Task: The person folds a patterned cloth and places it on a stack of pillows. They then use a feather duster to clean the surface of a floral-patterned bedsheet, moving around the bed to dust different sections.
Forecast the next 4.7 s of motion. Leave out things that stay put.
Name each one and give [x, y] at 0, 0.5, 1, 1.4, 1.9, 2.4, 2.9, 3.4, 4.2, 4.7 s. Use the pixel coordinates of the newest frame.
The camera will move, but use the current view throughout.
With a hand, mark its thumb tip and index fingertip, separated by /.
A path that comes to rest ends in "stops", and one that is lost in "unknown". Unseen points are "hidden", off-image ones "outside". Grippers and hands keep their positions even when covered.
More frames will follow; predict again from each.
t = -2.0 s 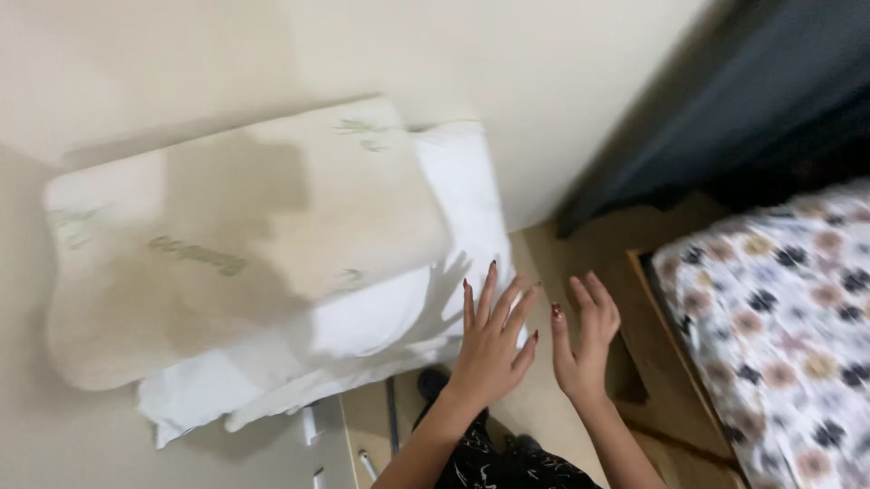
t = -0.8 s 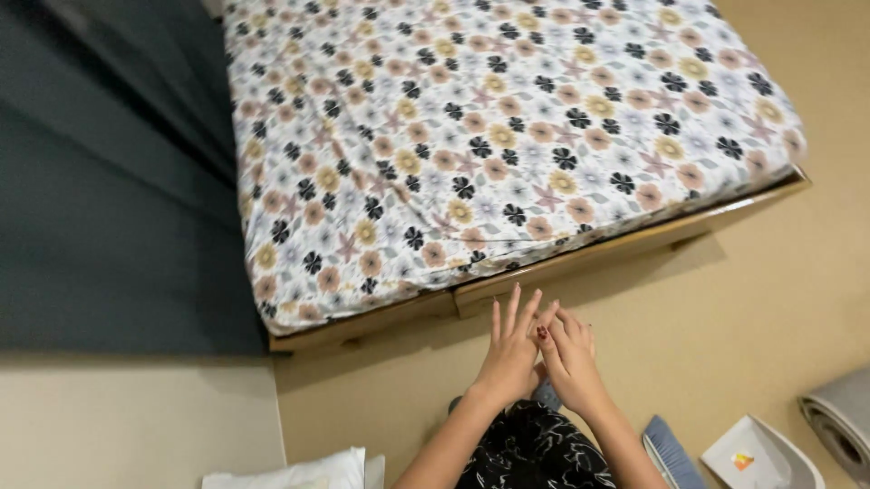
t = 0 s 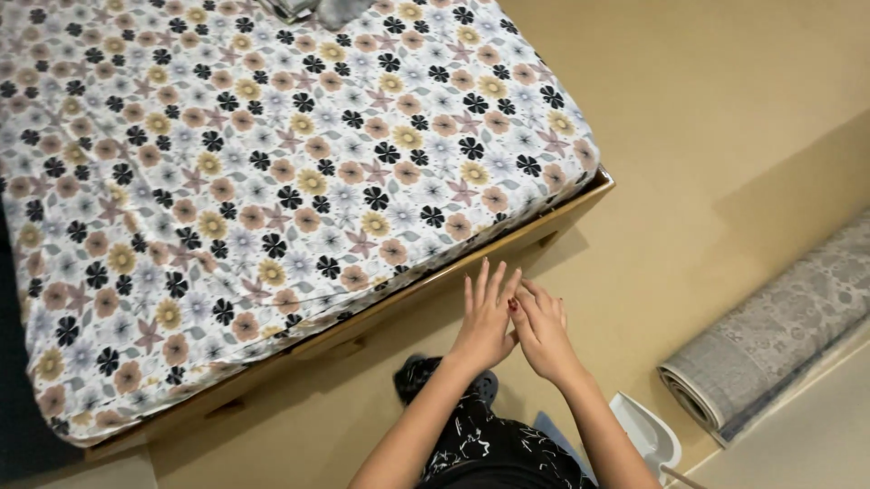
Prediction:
folded gray and white patterned cloth: [292, 7] [292, 7] [292, 7] [292, 7] [292, 7] [292, 7] [292, 7] [292, 7] outside outside
left hand: [518, 329]/[516, 270] [579, 206]/[571, 156] [607, 104]/[596, 53] [672, 42]/[640, 6] outside outside outside outside outside/[323, 28] outside/[308, 6]
right hand: [516, 308]/[514, 289] [584, 178]/[576, 169] [610, 81]/[597, 78] [672, 19]/[650, 17] outside outside outside outside outside outside

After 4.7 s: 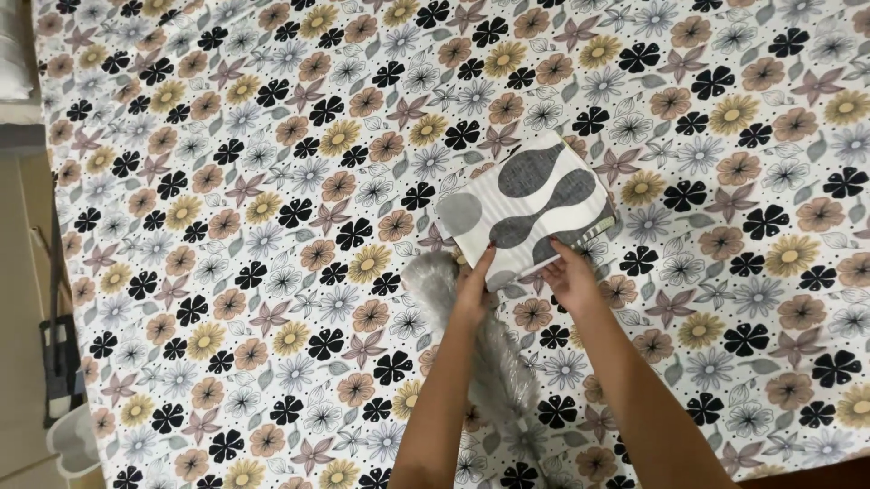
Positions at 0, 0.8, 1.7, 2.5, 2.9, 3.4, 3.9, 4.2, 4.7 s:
folded gray and white patterned cloth: [526, 208] [513, 370] outside outside outside outside outside outside outside
left hand: [489, 253]/[486, 249] [500, 423]/[483, 387] outside outside outside outside outside outside outside
right hand: [556, 243]/[548, 242] [566, 433]/[546, 417] outside outside outside outside outside outside outside

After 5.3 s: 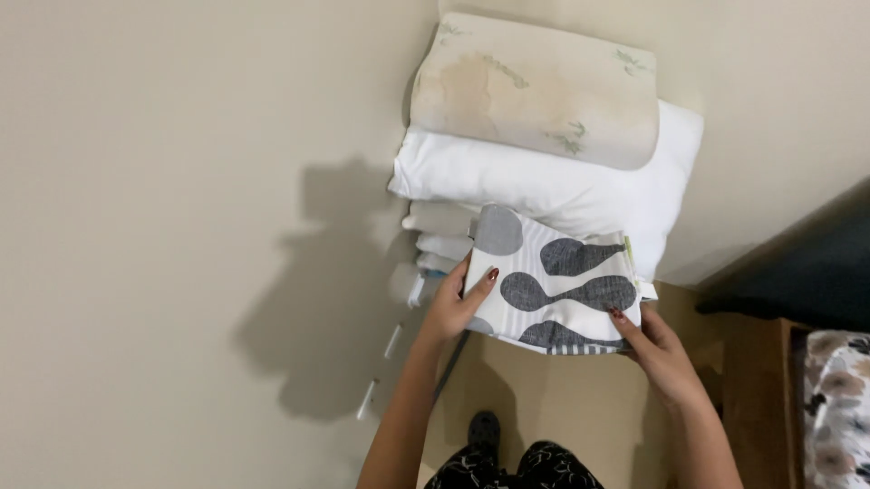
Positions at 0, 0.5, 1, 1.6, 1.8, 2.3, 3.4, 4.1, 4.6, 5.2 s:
folded gray and white patterned cloth: [555, 283] [533, 118] [535, 92] [544, 73] [533, 84] [533, 84] [533, 84] [533, 84] hidden hidden
left hand: [492, 275]/[486, 249] [479, 55]/[474, 52] [479, 43]/[469, 48] [493, 8]/outside [535, 25]/outside [510, 32]/[500, 13] [677, 196]/[697, 191] outside outside outside
right hand: [620, 316]/[614, 306] [590, 92]/[587, 87] [595, 69]/[603, 73] [600, 31]/outside [555, 15]/outside [580, 54]/[591, 41] [701, 283]/[729, 286] outside outside outside

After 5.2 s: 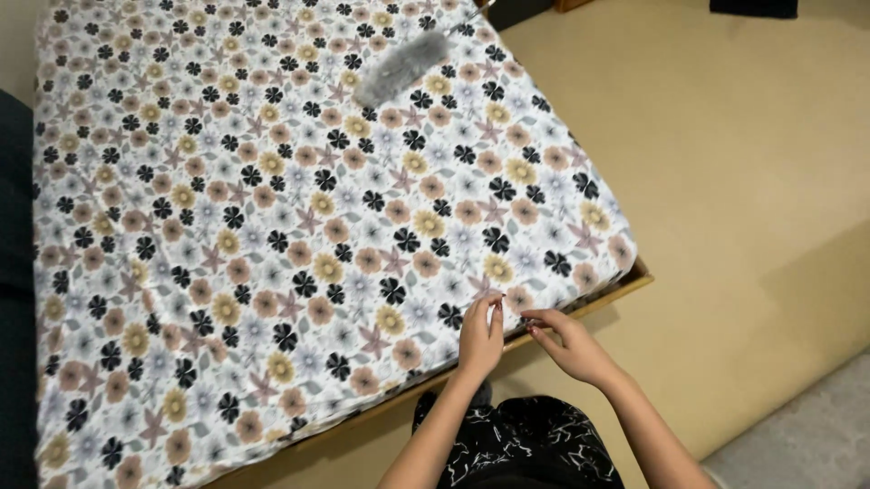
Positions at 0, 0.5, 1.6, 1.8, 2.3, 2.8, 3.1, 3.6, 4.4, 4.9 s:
gray feather duster: [415, 61] [415, 61] [415, 61] [415, 61] [415, 61] [415, 61] [402, 57] [508, 132] [635, 225] [619, 213]
left hand: [497, 308]/[499, 299] [633, 235]/[626, 228] [609, 179]/[582, 167] [594, 172]/[565, 170] [558, 179]/[547, 207] [599, 237]/[605, 246] [595, 240]/[635, 269] [609, 237]/[608, 273] [622, 267]/[609, 257] [620, 232]/[614, 251]
right hand: [532, 329]/[524, 313] [711, 230]/[694, 223] [662, 38]/[649, 43] [617, 44]/[606, 49] [517, 30]/[503, 16] [491, 27]/[474, 7] [494, 44]/[484, 35] [605, 111]/[603, 117] [669, 140]/[666, 139] [653, 125]/[649, 128]

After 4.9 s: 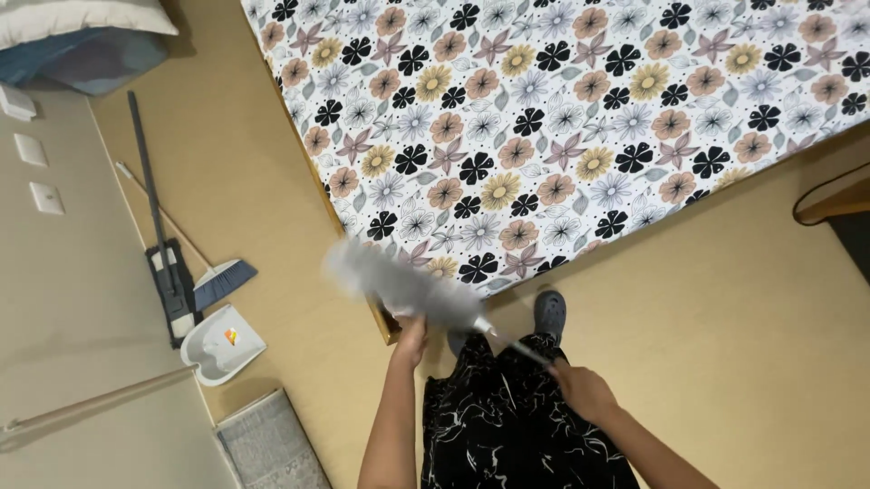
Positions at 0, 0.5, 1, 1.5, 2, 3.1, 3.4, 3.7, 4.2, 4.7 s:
gray feather duster: [432, 299] [686, 167] [785, 145] [637, 190] [652, 111] [843, 35] [631, 135] outside [835, 57] [800, 63]
left hand: [424, 308]/[417, 309] [455, 296]/[412, 273] [532, 263]/[502, 233] [547, 268]/[505, 235] [542, 233]/[509, 205] [576, 198]/[563, 166] [574, 204]/[562, 173] [599, 194]/[567, 163] [690, 179]/[658, 142] [697, 189]/[664, 136]
right hand: [563, 367]/[565, 365] [678, 312]/[667, 318] [755, 292]/[742, 304] [714, 309]/[706, 317] [706, 262]/[703, 264] [739, 209]/[728, 213] [704, 255]/[700, 267] [825, 261]/[808, 279] [848, 216]/[842, 226] [851, 199]/[847, 212]

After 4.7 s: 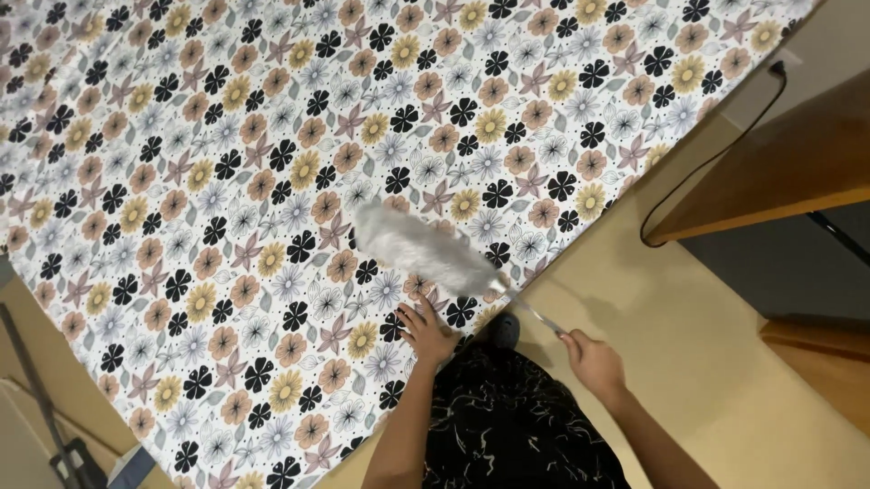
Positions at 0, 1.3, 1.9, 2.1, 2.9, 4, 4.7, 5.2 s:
gray feather duster: [451, 262] [458, 211] [525, 146] [580, 144] [560, 105] [530, 94] outside outside
left hand: [461, 336]/[417, 296] [464, 330]/[424, 284] [480, 309]/[440, 267] [507, 273]/[479, 232] [557, 210]/[519, 193] [571, 194]/[553, 157] [555, 180]/[524, 155] [590, 169]/[549, 151]
right hand: [567, 336]/[574, 342] [559, 307]/[559, 311] [584, 274]/[582, 278] [631, 257]/[627, 268] [669, 187]/[666, 195] [622, 176]/[624, 175] [691, 123]/[684, 116] [761, 94]/[765, 79]

